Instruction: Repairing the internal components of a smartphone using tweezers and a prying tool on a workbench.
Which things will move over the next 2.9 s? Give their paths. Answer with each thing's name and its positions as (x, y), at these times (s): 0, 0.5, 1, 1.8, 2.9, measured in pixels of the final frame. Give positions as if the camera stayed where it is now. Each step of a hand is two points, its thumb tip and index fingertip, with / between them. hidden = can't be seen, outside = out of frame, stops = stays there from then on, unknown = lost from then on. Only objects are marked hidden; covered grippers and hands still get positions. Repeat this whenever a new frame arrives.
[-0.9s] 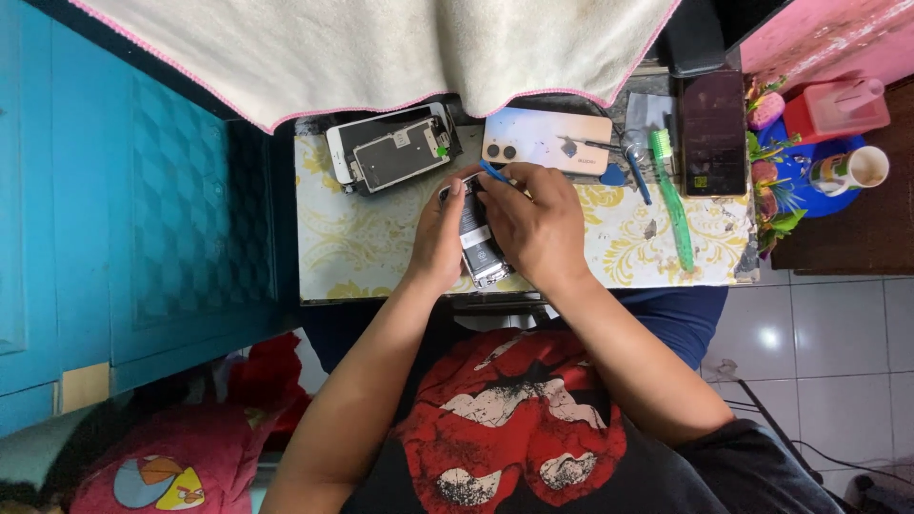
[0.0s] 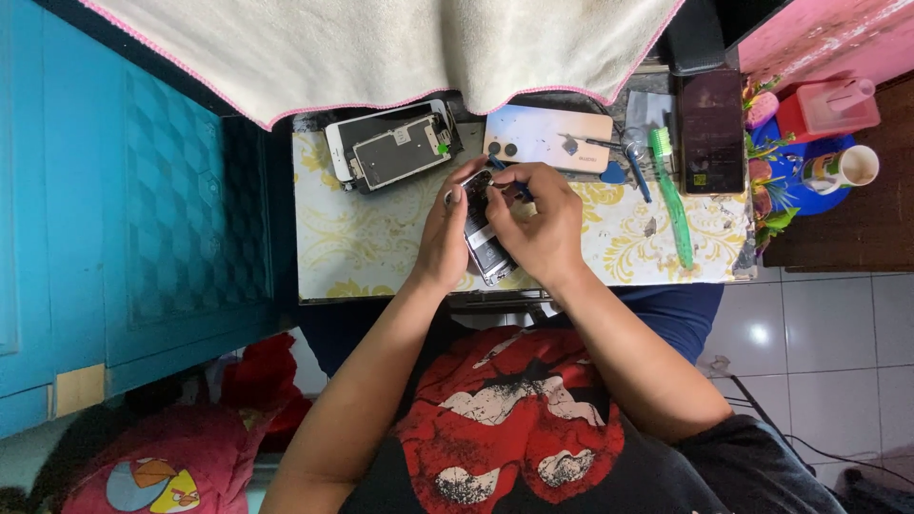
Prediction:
opened phone body with exposed internals: (483, 228) (458, 229) (447, 231) (438, 218) (433, 224)
blue plastic prying tool: (514, 183) (539, 199) (547, 225) (534, 218) (534, 218)
left hand: (451, 186)/(474, 156) (442, 185)/(449, 181) (451, 183)/(439, 176) (469, 217)/(457, 174) (511, 208)/(517, 203)
right hand: (492, 187)/(500, 182) (525, 207)/(526, 204) (561, 225)/(552, 223) (517, 203)/(529, 192) (544, 196)/(539, 206)

